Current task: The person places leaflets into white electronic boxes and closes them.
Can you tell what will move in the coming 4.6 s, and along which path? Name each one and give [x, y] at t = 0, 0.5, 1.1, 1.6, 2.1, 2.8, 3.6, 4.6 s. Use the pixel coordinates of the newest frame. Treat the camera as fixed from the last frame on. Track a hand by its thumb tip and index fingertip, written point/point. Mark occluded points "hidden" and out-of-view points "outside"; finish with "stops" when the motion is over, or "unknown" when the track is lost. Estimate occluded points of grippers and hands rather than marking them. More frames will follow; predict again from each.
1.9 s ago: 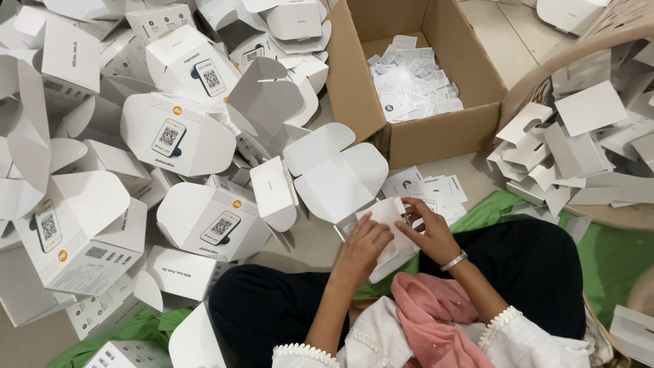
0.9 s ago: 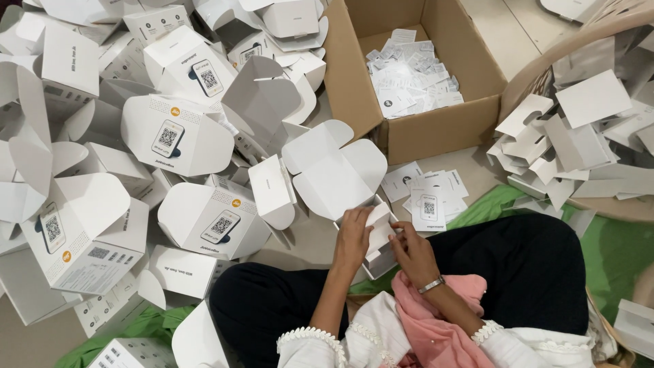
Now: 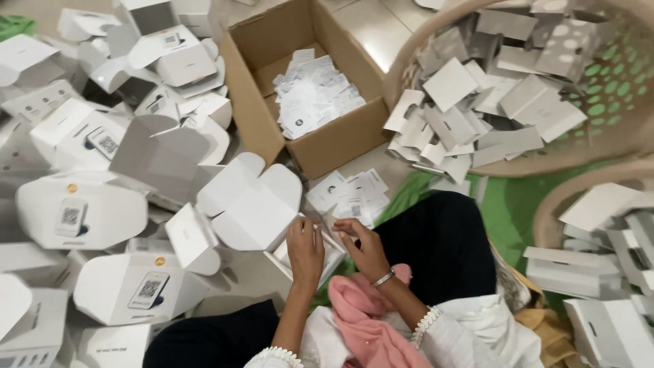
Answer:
slotted white cardboard insert: hidden [525, 259] [400, 247] [314, 253] [374, 199] stops
white cardboard cover insert: [542, 107] [542, 107] [542, 107] [542, 107] [542, 107] [542, 107] [542, 93] [369, 204]
left hand: [318, 229]/[317, 221] [514, 257]/[520, 237] [400, 215]/[416, 200] [309, 254]/[304, 242] [333, 210]/[325, 197] [495, 136]/[496, 127] [507, 112]/[476, 104] [342, 195]/[342, 183]
right hand: [337, 235]/[335, 227] [564, 234]/[561, 231] [503, 218]/[508, 204] [324, 272]/[320, 233] [371, 222]/[377, 201] [484, 201]/[490, 199] [490, 202]/[495, 201] [360, 211]/[366, 194]

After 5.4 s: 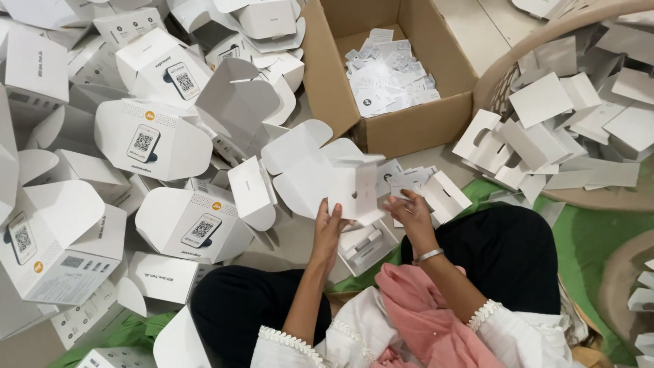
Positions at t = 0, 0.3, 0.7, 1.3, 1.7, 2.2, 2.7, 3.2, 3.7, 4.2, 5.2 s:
white product box with QR lid: [353, 230] [353, 230] [353, 230] [353, 230] [353, 230] [353, 230] [337, 226] [340, 224] [348, 215] [334, 215] [340, 217]
white cardboard cover insert: [358, 189] [351, 202] [343, 204] [337, 234] [347, 232] [344, 233] [333, 231] [336, 227] [335, 239] stops
left hand: [340, 202]/[344, 198] [361, 220]/[359, 206] [315, 218]/[317, 202] [316, 205]/[327, 200] [339, 217]/[339, 206] [335, 222]/[337, 209] [326, 215]/[315, 215] [316, 221]/[308, 210] [331, 211]/[314, 189] [310, 215]/[304, 189] [322, 205]/[313, 188]
right hand: [394, 201]/[401, 191] [378, 177]/[378, 172] [370, 178]/[372, 188] [344, 204]/[351, 210] [350, 203]/[349, 205] [348, 205]/[343, 204] [346, 225]/[353, 196] [353, 243]/[345, 214] [346, 230]/[348, 203] [340, 210]/[347, 199] [373, 199]/[380, 191]

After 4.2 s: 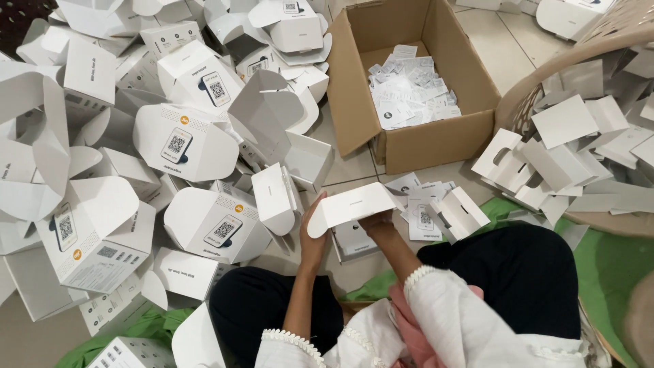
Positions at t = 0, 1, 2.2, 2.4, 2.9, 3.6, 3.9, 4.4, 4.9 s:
white product box with QR lid: [353, 220] [363, 222] [366, 223] [369, 223] [369, 220] [380, 226] [381, 236] [373, 236] [370, 221]
left hand: [329, 219]/[324, 192] [341, 210]/[333, 192] [313, 201]/[332, 198] [294, 201]/[329, 198] [326, 205]/[332, 197] [337, 210]/[343, 204] [360, 230]/[352, 210] [359, 234]/[336, 213] [339, 211]/[329, 200]
right hand: [357, 216]/[365, 205] [392, 206]/[400, 198] [387, 216]/[384, 186] [388, 217]/[387, 189] [381, 211]/[376, 183] [410, 183]/[387, 179] [380, 220]/[377, 208] [377, 229]/[387, 211] [378, 221]/[385, 184]

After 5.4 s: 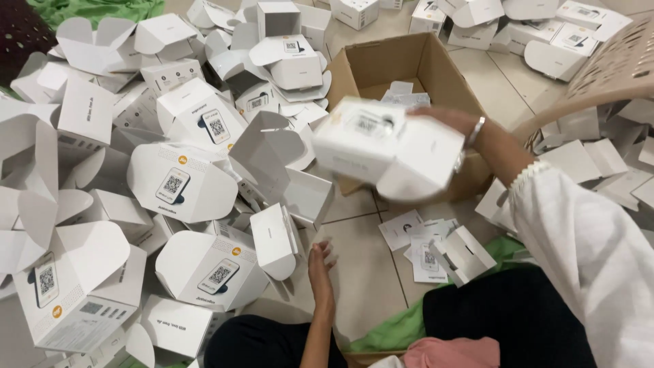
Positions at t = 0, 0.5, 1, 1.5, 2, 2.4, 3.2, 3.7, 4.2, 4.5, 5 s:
white product box with QR lid: [383, 146] [395, 17] [395, 17] [395, 17] [395, 17] [395, 17] [395, 17] [395, 17] hidden hidden hidden
white product box with QR lid: [276, 240] [276, 240] [279, 226] [336, 234] [380, 246] [382, 255] [370, 248] [353, 239] stops
slotted white cardboard insert: [465, 255] [465, 255] [465, 255] [465, 255] [465, 255] [465, 255] [465, 255] [487, 234] stops
left hand: [314, 246]/[325, 241] [330, 244]/[332, 240] [297, 236]/[251, 247] [355, 250]/[323, 235] [368, 269]/[358, 245] [340, 251]/[346, 247] [343, 153]/[339, 134] [421, 246]/[414, 223] [402, 246]/[390, 213] [391, 229]/[391, 220] [408, 238]/[398, 236]
right hand: [411, 111]/[402, 121] [349, 136]/[348, 130] [314, 233]/[314, 217] [361, 245]/[355, 239] [402, 250]/[399, 245] [395, 274]/[405, 246] [403, 287]/[399, 276] [468, 249]/[468, 234] [435, 274]/[452, 232] [433, 270]/[443, 242] [432, 255]/[435, 245]

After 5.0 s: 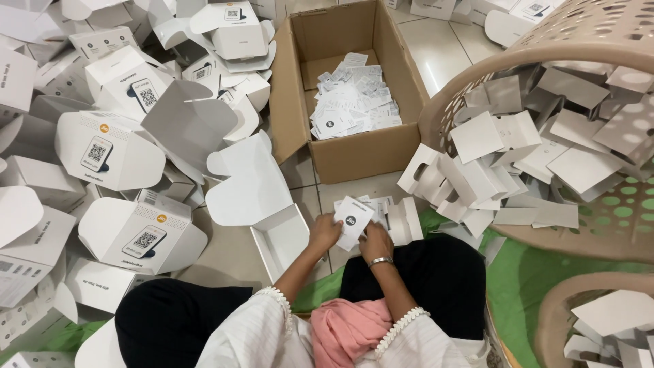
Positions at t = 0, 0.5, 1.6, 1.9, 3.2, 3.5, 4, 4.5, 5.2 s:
bunch of white Jio leaflets: [352, 222] [343, 211] [349, 210] [355, 211] [368, 210] [373, 213] [367, 211] [356, 208] [309, 251]
small white label: hidden hidden hidden hidden hidden hidden [372, 98] [365, 142] [304, 248]
left hand: [342, 221]/[334, 219] [332, 210]/[334, 213] [338, 205]/[339, 204] [338, 206]/[325, 194] [367, 134]/[371, 113] [370, 112]/[375, 100] [366, 110]/[370, 111] [368, 147]/[362, 142] [295, 249]/[291, 248]
right hand: [359, 238]/[364, 227] [350, 232]/[353, 229] [353, 213]/[361, 203] [354, 214]/[354, 208] [372, 204]/[372, 202] [376, 206]/[374, 205] [371, 204]/[370, 203] [367, 201]/[362, 201] [320, 245]/[322, 237]

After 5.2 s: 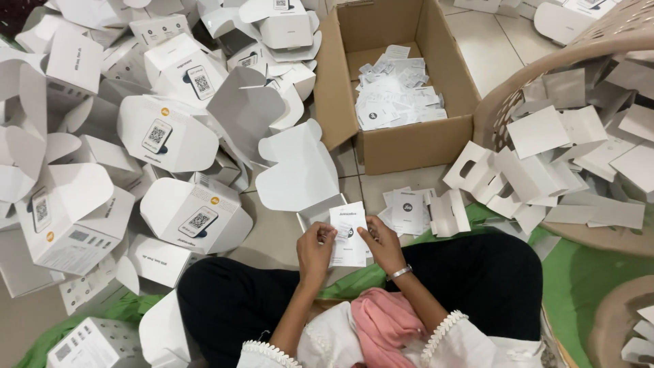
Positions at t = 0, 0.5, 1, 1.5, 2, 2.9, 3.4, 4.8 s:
white product box with QR lid: [312, 196] [312, 196] [312, 196] [317, 209] [310, 205] [318, 203] [312, 201] [312, 201]
slotted white cardboard insert: [449, 213] [455, 208] [426, 199] [333, 229] [330, 229] [335, 223] [317, 226] [317, 226]
left hand: [336, 231]/[332, 230] [336, 232]/[331, 224] [339, 226]/[339, 218] [295, 217]/[295, 209] [307, 220]/[307, 212] [321, 224]/[325, 213] [441, 185]/[427, 160] [380, 241]/[372, 214]
right hand: [359, 229]/[360, 222] [411, 216]/[428, 194] [427, 225]/[430, 206] [365, 245]/[346, 237] [328, 238]/[332, 232] [373, 221]/[372, 213] [457, 187]/[460, 185] [381, 215]/[388, 193]

